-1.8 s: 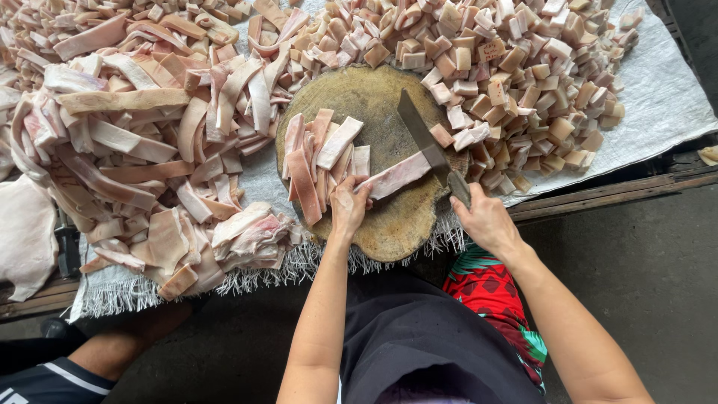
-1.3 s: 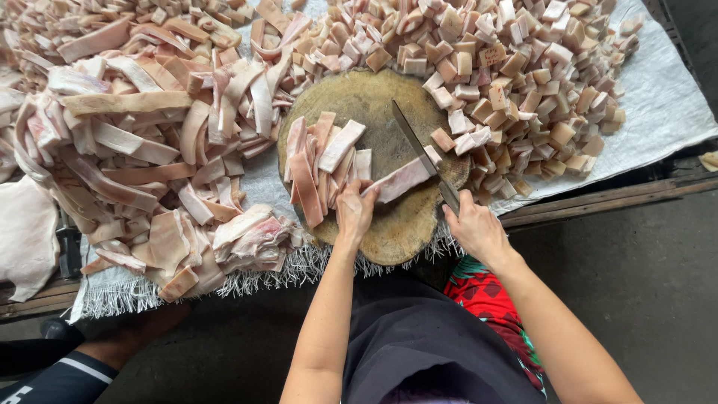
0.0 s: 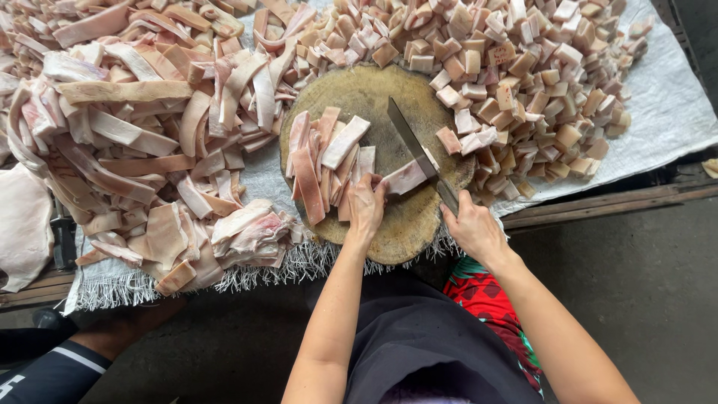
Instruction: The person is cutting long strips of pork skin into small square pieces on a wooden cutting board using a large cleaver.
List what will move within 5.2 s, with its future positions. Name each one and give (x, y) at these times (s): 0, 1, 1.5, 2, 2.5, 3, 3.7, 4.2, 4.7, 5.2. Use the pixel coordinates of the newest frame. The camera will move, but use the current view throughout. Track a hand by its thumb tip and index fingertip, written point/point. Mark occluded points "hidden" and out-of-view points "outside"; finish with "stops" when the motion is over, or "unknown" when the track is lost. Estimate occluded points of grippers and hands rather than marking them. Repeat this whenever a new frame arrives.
large cleaver: (418, 151) (428, 109) (425, 135) (415, 148) (450, 101) (443, 149) (455, 157) (425, 144) (436, 104) (431, 110)
long pale pork skin strip: (407, 176) (410, 172) (413, 171) (413, 170) (426, 136) hidden hidden hidden hidden hidden
white pork skin strip: (346, 141) (346, 141) (346, 141) (346, 141) (346, 141) (355, 128) (412, 177) (413, 176) (412, 174) (413, 162)
left hand: (383, 177)/(383, 177) (391, 174)/(392, 175) (397, 173)/(398, 174) (398, 171)/(400, 174) (429, 157)/(385, 126) (356, 142)/(338, 123) (388, 179)/(384, 174) (386, 182)/(384, 182) (393, 176)/(390, 176) (398, 170)/(397, 171)
right hand: (441, 203)/(456, 197) (456, 187)/(468, 178) (451, 193)/(462, 188) (442, 199)/(456, 198) (471, 179)/(478, 174) (468, 214)/(477, 215) (475, 219)/(488, 211) (449, 207)/(466, 200) (461, 198)/(475, 194) (459, 191)/(470, 186)

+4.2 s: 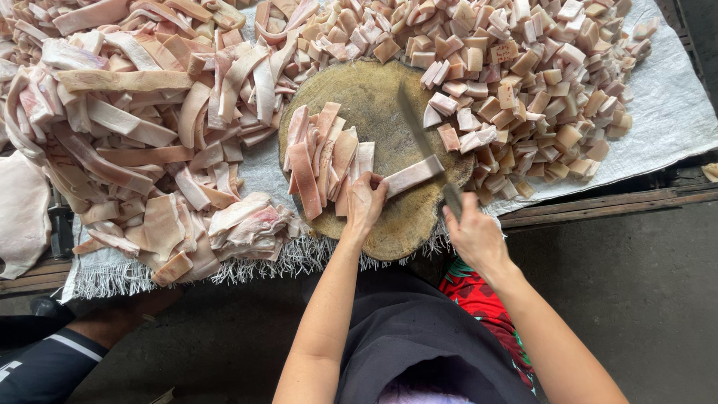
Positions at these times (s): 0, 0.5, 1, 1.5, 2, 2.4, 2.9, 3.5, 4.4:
large cleaver: (424, 144) (436, 105) (430, 110) (422, 97) (423, 149) (434, 119) (424, 154) (419, 154) (432, 129)
left hand: (385, 181)/(382, 181) (392, 176)/(389, 175) (397, 170)/(396, 171) (377, 178)/(377, 172) (382, 181)/(382, 176) (405, 172)/(392, 163) (392, 179)/(391, 174) (387, 185)/(389, 177) (389, 169)/(392, 159)
right hand: (446, 208)/(463, 201) (458, 199)/(472, 196) (456, 192)/(467, 187) (458, 197)/(471, 179) (451, 204)/(459, 207) (463, 193)/(474, 184) (454, 221)/(464, 215) (444, 209)/(455, 207) (453, 198)/(461, 200)

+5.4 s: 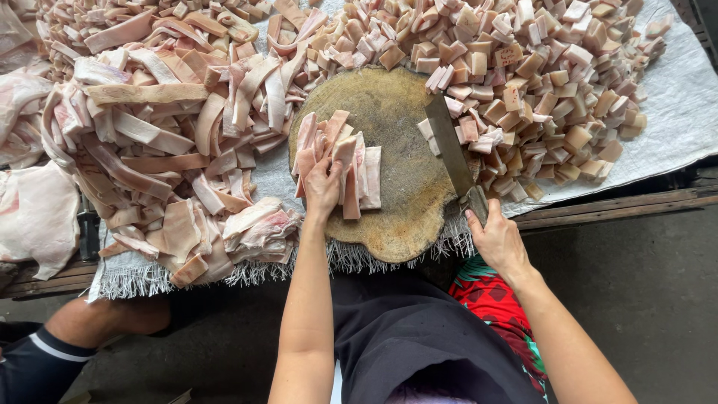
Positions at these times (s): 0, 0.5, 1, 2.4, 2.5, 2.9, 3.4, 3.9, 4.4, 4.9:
large cleaver: (453, 154) (449, 152) (446, 155) (435, 152) (445, 141) (421, 155) (437, 112) (422, 149) (471, 120) (523, 134)
thick pale pork skin strips: (342, 157) (412, 179) (411, 182) (404, 179) (411, 177) (417, 171) (419, 170) (412, 170) (407, 148) hidden
left hand: (338, 164)/(342, 168) (406, 170)/(401, 164) (389, 183)/(388, 179) (391, 177)/(389, 173) (398, 175)/(397, 172) (405, 171)/(401, 170) (408, 168)/(407, 164) (410, 167)/(407, 165) (407, 152)/(406, 149) (481, 137)/(456, 81)
right hand: (468, 211)/(486, 208) (466, 210)/(484, 206) (464, 213)/(475, 210) (461, 209)/(469, 211) (465, 201)/(477, 202) (443, 208)/(459, 201) (461, 197)/(474, 191) (447, 204)/(459, 209) (485, 184)/(488, 194) (516, 200)/(520, 205)

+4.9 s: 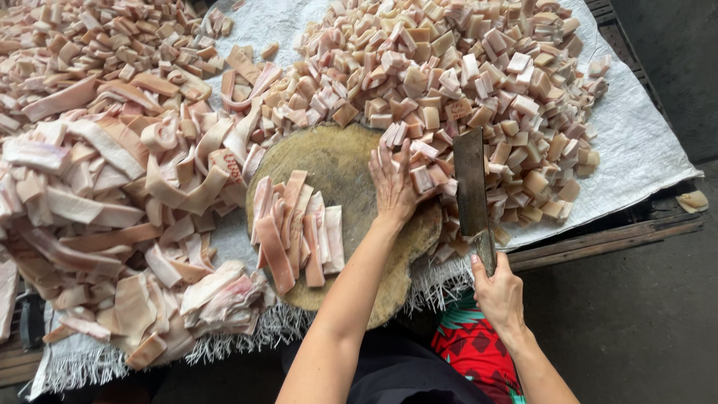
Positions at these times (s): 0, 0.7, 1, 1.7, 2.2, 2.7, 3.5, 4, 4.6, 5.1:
large cleaver: (472, 191) (489, 152) (472, 188) (432, 225) (415, 230) (423, 233) (423, 220) (398, 186) (395, 185) (395, 206)
red-spotted pork skin strip: hidden hidden hidden hidden hidden (301, 229) (383, 240) (381, 234) stops
left hand: (436, 190)/(403, 142) (427, 110)/(438, 74) (414, 188)/(394, 168) (300, 222)/(299, 210) (311, 248)/(303, 228) (292, 228)/(297, 233) (371, 255)/(359, 250) (354, 240)/(351, 240) (361, 235)/(357, 231) (362, 231)/(360, 228)
right hand: (473, 258)/(479, 260) (485, 226)/(491, 227) (481, 264)/(489, 255) (461, 303)/(467, 294) (439, 295)/(456, 287) (441, 296)/(460, 283) (445, 287)/(459, 271) (429, 285)/(441, 268) (427, 272)/(440, 251) (423, 266)/(433, 256)

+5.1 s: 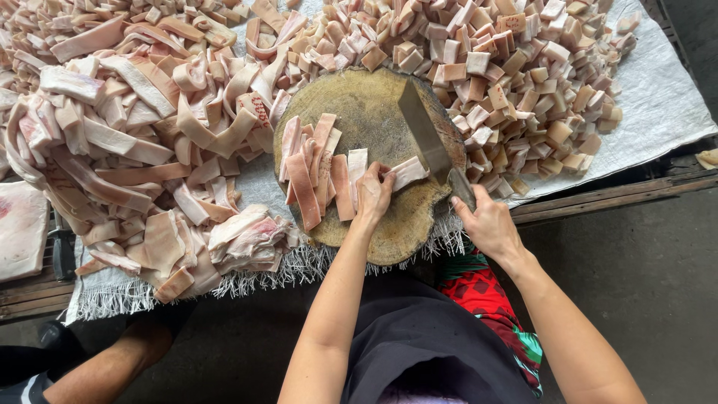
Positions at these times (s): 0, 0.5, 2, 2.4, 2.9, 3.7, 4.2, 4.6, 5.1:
large cleaver: (430, 140) (420, 148) (433, 159) (441, 157) (420, 127) (413, 156) (407, 161) (409, 102) (412, 146)
flat white pork skin strip: (357, 171) (357, 171) (366, 176) (408, 172) (406, 174) (403, 172) (402, 174) (403, 173) (394, 177)
left hand: (391, 171)/(389, 170) (394, 169)/(391, 166) (376, 197)/(361, 191) (386, 177)/(383, 173) (379, 181)/(375, 179) (383, 179)/(380, 178) (389, 175)/(387, 172) (388, 170)/(389, 166) (395, 178)/(391, 174)
right hand: (454, 199)/(463, 193) (445, 206)/(457, 206) (457, 221)/(473, 218) (458, 218)/(473, 217) (445, 211)/(457, 208) (438, 211)/(450, 206) (432, 211)/(445, 208) (446, 202)/(458, 188) (442, 206)/(446, 210)

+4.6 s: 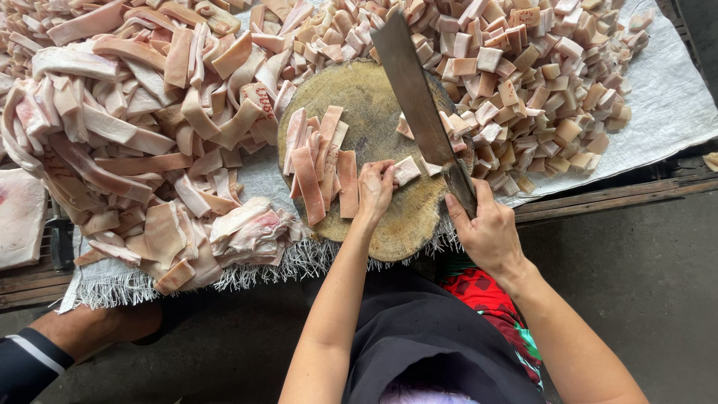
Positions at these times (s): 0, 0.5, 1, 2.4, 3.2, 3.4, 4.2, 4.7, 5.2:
large cleaver: (417, 99) (417, 143) (466, 124) (448, 155) (409, 147) (421, 142) (414, 131) (411, 153) (410, 162)
pink and white pork skin strips: (348, 183) (348, 183) hidden (399, 172) (394, 171) (395, 178) (394, 186) (381, 190) (399, 181)
left hand: (391, 167)/(391, 163) (398, 176)/(394, 171) (368, 144)/(360, 134) (386, 179)/(392, 180) (364, 180)/(362, 175) (375, 187)/(374, 182) (373, 192)/(370, 187) (362, 191)/(361, 187) (383, 184)/(381, 179)
right hand: (451, 201)/(463, 188) (446, 205)/(449, 209) (486, 178)/(479, 188) (465, 222)/(482, 217) (439, 205)/(449, 203) (449, 205)/(460, 199) (446, 201)/(455, 194) (441, 210)/(455, 210) (436, 213)/(450, 211)

